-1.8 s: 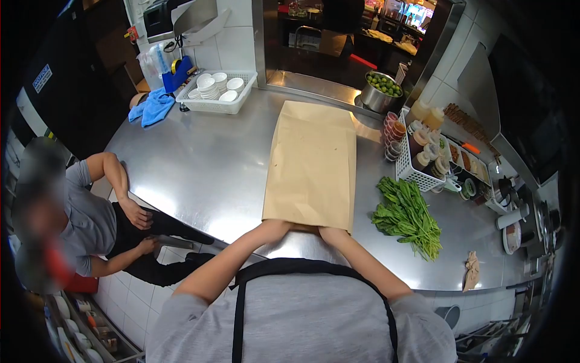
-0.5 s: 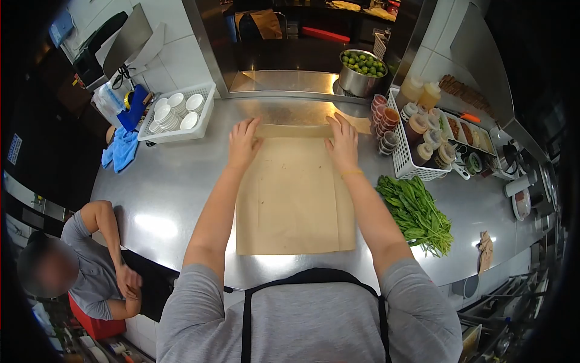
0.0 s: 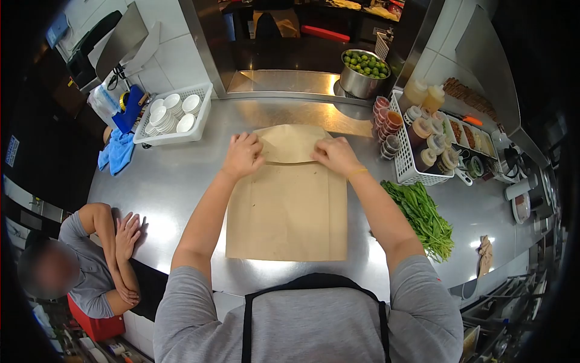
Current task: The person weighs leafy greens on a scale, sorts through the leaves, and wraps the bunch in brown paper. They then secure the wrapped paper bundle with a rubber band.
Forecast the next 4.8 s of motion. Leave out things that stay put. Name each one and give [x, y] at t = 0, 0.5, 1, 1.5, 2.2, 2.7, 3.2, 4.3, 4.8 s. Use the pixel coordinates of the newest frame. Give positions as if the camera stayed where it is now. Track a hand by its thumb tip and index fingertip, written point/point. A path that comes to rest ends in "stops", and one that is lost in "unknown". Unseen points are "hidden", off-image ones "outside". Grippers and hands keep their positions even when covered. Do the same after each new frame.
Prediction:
brown paper bag: [287, 195] [285, 203] [285, 208] [270, 206] [296, 210] [295, 214] [282, 203] [291, 201] [329, 209]
bunch of leafy greens: [420, 218] [420, 218] [420, 218] [420, 218] [420, 218] [420, 218] [420, 218] [424, 215] [330, 222]
yellow rubber band: [357, 172] [336, 161] [316, 148] [330, 191] [343, 173] [366, 192] [455, 251] [461, 264] [415, 260]
left hand: [260, 153]/[259, 149] [262, 162]/[253, 169] [266, 168]/[259, 178] [277, 153]/[277, 134] [266, 160]/[257, 141] [274, 166]/[270, 147] [296, 185]/[294, 158] [339, 253]/[346, 224] [321, 279]/[340, 272]
right hand: [318, 153]/[319, 150] [299, 149]/[302, 140] [273, 132]/[275, 131] [290, 169]/[298, 148] [299, 156]/[305, 135] [321, 180]/[323, 154] [431, 254]/[445, 210] [439, 241]/[448, 222] [373, 243]/[377, 217]

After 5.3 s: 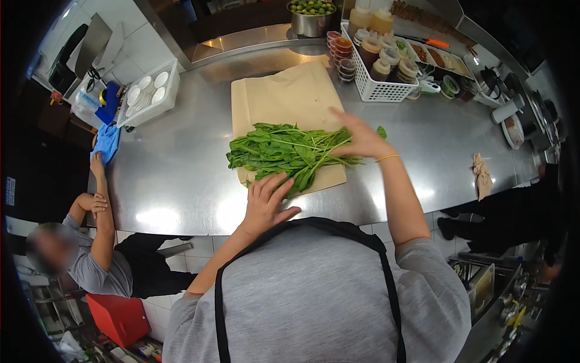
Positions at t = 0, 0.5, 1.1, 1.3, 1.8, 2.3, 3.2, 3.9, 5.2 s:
brown paper bag: [286, 118] [286, 118] [286, 118] [286, 118] [286, 118] [283, 108] [282, 103] [281, 98] [281, 94]
bunch of leafy greens: [290, 154] [291, 153] [287, 150] [287, 150] [280, 146] [279, 134] [264, 118] [265, 110] [344, 95]
yellow rubber band: [388, 157] [407, 174] [362, 180] [359, 171] [353, 147] [373, 136] [338, 111] [342, 126] [334, 130]
single green leaf: [382, 132] [380, 117] hidden hidden hidden hidden hidden hidden hidden
left hand: [297, 208]/[293, 183] [306, 200]/[306, 192] [296, 183]/[297, 179] [300, 196]/[300, 187] [300, 196]/[298, 193] [290, 159]/[290, 151] [287, 149]/[300, 130] [287, 137]/[295, 117] [288, 114]/[280, 101]
right hand: [338, 148]/[336, 115] [382, 128]/[382, 121] [317, 171]/[305, 147] [315, 167]/[301, 140] [314, 149]/[291, 125] [320, 147]/[304, 105] [289, 108]/[284, 101] [290, 124]/[289, 98] [292, 118]/[289, 94]

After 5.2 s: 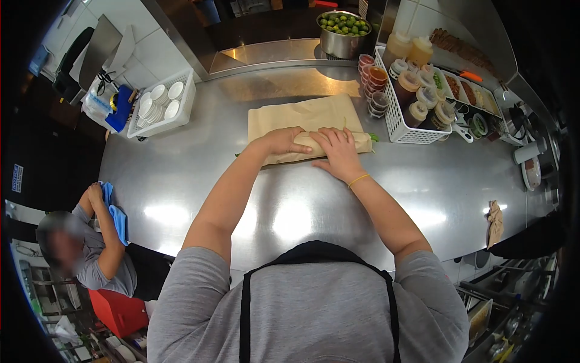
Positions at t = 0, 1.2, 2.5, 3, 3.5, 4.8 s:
brown paper bag: [306, 130] [300, 127] [297, 125] [298, 126] [298, 127] [286, 131]
bunch of leafy greens: [373, 138] [370, 127] [366, 126] [366, 132] [366, 138] [233, 158]
yellow rubber band: [359, 180] [357, 162] [360, 147] [359, 150] [346, 150] [338, 120]
left hand: [312, 155]/[303, 135] [274, 155]/[261, 129] [261, 136]/[247, 132] [253, 143]/[248, 140] [254, 104]/[256, 110] [287, 149]/[262, 139]
right hand: [316, 160]/[315, 134] [313, 146]/[312, 123] [312, 142]/[309, 122] [311, 142]/[309, 122] [311, 151]/[304, 125] [304, 147]/[300, 126]

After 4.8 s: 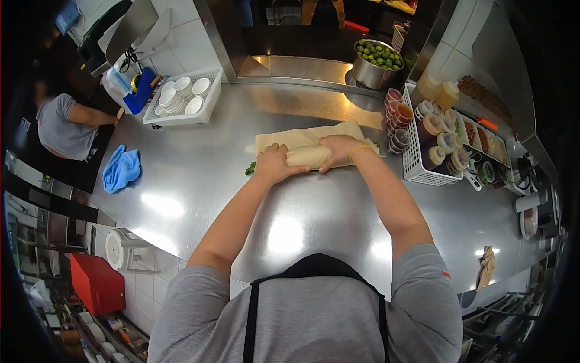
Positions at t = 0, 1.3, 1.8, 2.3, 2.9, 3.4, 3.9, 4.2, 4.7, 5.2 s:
brown paper bag: [308, 152] [317, 139] [331, 194] [388, 196] [428, 171] [372, 195] [417, 256] [441, 279] [415, 251] [392, 254]
bunch of leafy greens: [251, 169] [368, 120] [394, 160] [510, 220] [456, 190] [360, 195] [475, 229] [528, 284] [445, 222] [332, 254]
yellow rubber band: [361, 151] [354, 199] [359, 243] [384, 271] [397, 319] [338, 201] [349, 210] [377, 250] [367, 247] [330, 227]
left hand: [307, 171]/[283, 155] [325, 154]/[306, 131] [325, 206]/[314, 164] [367, 274]/[358, 255] [336, 319]/[384, 293] [306, 176]/[290, 57] [232, 181]/[279, 160] [305, 226]/[310, 229] [298, 232]/[339, 165] [337, 272]/[354, 176]
right hand: [324, 172]/[323, 149] [330, 153]/[338, 148] [329, 198]/[331, 175] [385, 193]/[398, 164] [393, 183]/[429, 158] [371, 225]/[386, 196] [403, 272]/[411, 214] [433, 296]/[427, 235] [412, 271]/[402, 215] [385, 269]/[385, 234]

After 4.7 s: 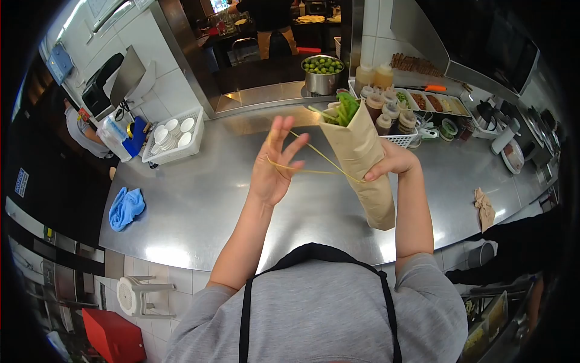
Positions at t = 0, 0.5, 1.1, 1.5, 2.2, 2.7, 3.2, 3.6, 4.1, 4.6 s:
brown paper bag: [362, 165] [351, 180] [360, 175] [347, 185] [356, 187] [371, 214] [359, 199] [348, 181] [368, 172] [368, 172]
bunch of leafy greens: [343, 111] [292, 171] hidden hidden hidden hidden [412, 181] [381, 162] [319, 187] [319, 187]
yellow rubber band: [317, 163] [293, 167] [343, 167] [342, 186] [352, 204] [373, 226] hidden hidden hidden hidden
beige cloth: [484, 210] [484, 210] [484, 210] [484, 210] [484, 210] [484, 210] [483, 208] [416, 191] [474, 207] [239, 255]
left hand: [263, 152]/[282, 119] [305, 191]/[303, 135] [318, 183]/[327, 153] [319, 190]/[318, 172] [334, 220]/[323, 210] [344, 236]/[339, 227] [352, 221]/[341, 212] [355, 208]/[338, 183] [375, 220]/[375, 192] [212, 352]/[200, 348]
right hand: [370, 183]/[348, 151] [354, 198]/[344, 173] [338, 190]/[342, 163] [347, 165]/[356, 153] [350, 208]/[359, 208] [375, 232]/[379, 234] [478, 200]/[484, 199] [418, 201]/[418, 188] [466, 205]/[470, 198] [239, 285]/[221, 280]

